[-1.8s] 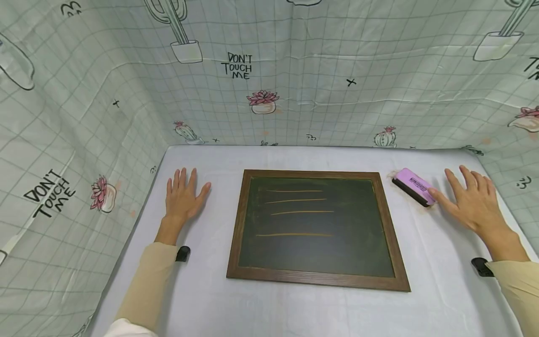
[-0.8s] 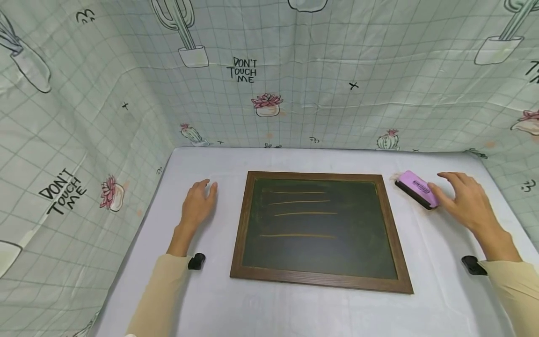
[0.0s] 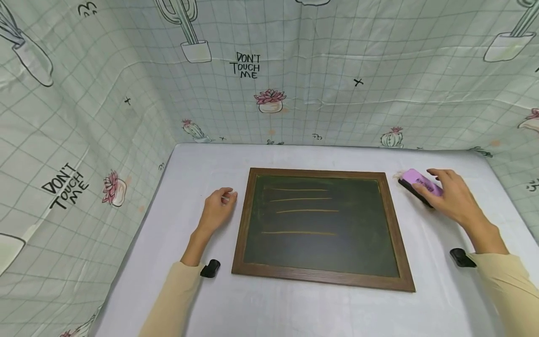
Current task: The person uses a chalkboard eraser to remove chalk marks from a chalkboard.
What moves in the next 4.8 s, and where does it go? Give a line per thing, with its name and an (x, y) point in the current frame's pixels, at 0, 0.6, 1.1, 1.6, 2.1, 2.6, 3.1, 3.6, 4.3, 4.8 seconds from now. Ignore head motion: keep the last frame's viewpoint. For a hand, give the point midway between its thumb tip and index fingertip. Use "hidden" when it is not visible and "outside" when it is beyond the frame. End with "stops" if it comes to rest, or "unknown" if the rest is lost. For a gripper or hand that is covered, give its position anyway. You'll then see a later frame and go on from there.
purple chalkboard eraser: (420, 186) (419, 184) (418, 184) (416, 184) (408, 180) (397, 177) (379, 177) (363, 179) (348, 185) (345, 185)
left hand: (238, 192) (246, 200) (249, 205) stops
right hand: (422, 179) (415, 182) (416, 183) (413, 183) (406, 181) (394, 178) (376, 178) (361, 181) (345, 185) (342, 187)

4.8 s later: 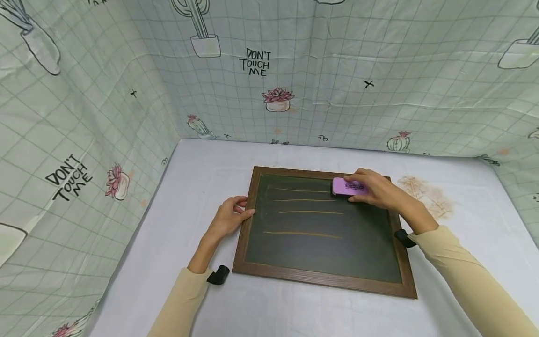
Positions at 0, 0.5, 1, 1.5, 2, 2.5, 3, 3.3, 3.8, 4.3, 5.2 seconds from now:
purple chalkboard eraser: (350, 187) (342, 186) (329, 185) (312, 185) (296, 186) (284, 186) (296, 186) (306, 186) (323, 186) (342, 187) (355, 191)
right hand: (348, 190) (338, 189) (326, 188) (309, 189) (293, 189) (283, 188) (294, 189) (304, 189) (322, 189) (339, 190) (352, 193)

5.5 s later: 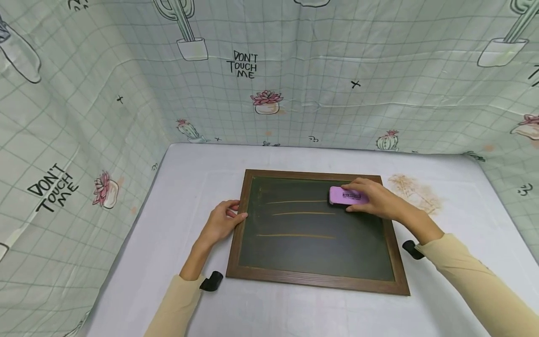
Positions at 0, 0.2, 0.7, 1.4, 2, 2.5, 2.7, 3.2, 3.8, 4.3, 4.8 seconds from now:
purple chalkboard eraser: (347, 196) (346, 196) (340, 196) (323, 196) (307, 197) (295, 197) (289, 197) (273, 199) (282, 199) (298, 199) (313, 198)
right hand: (345, 198) (344, 199) (337, 199) (321, 199) (305, 199) (293, 199) (287, 200) (272, 202) (282, 201) (297, 200) (312, 200)

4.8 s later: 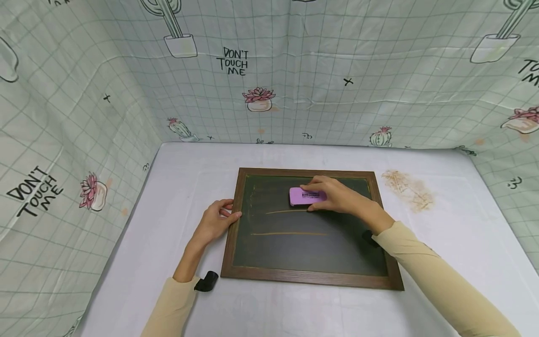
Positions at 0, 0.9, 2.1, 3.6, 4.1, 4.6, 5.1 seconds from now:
purple chalkboard eraser: (307, 196) (331, 196) (350, 206) (328, 206) (315, 205) (301, 205) (284, 207)
right hand: (306, 198) (330, 198) (348, 208) (326, 207) (313, 207) (299, 207) (281, 209)

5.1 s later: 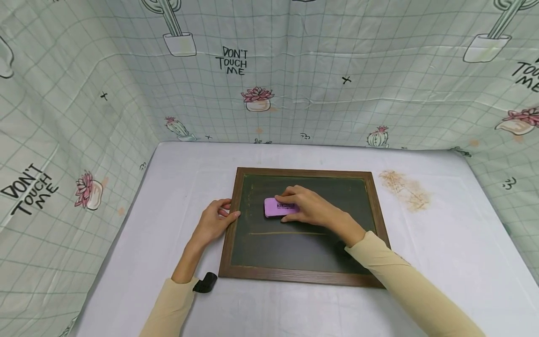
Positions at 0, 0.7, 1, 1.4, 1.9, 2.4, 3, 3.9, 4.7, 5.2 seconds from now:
purple chalkboard eraser: (282, 207) (270, 210) (281, 210) (297, 209) (317, 209) (332, 208) (337, 209) (344, 225) (341, 234) (326, 231)
right hand: (280, 209) (270, 211) (280, 213) (295, 212) (316, 211) (331, 210) (336, 210) (342, 226) (338, 236) (324, 234)

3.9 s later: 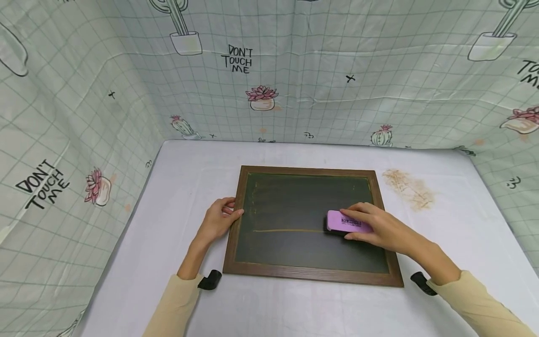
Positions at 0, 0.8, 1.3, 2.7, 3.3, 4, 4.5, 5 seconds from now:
purple chalkboard eraser: (347, 223) (344, 232) (329, 229) (289, 229) (267, 230) (279, 234) (298, 233) (312, 232)
right hand: (346, 224) (341, 234) (327, 231) (286, 232) (266, 233) (278, 236) (296, 235) (311, 234)

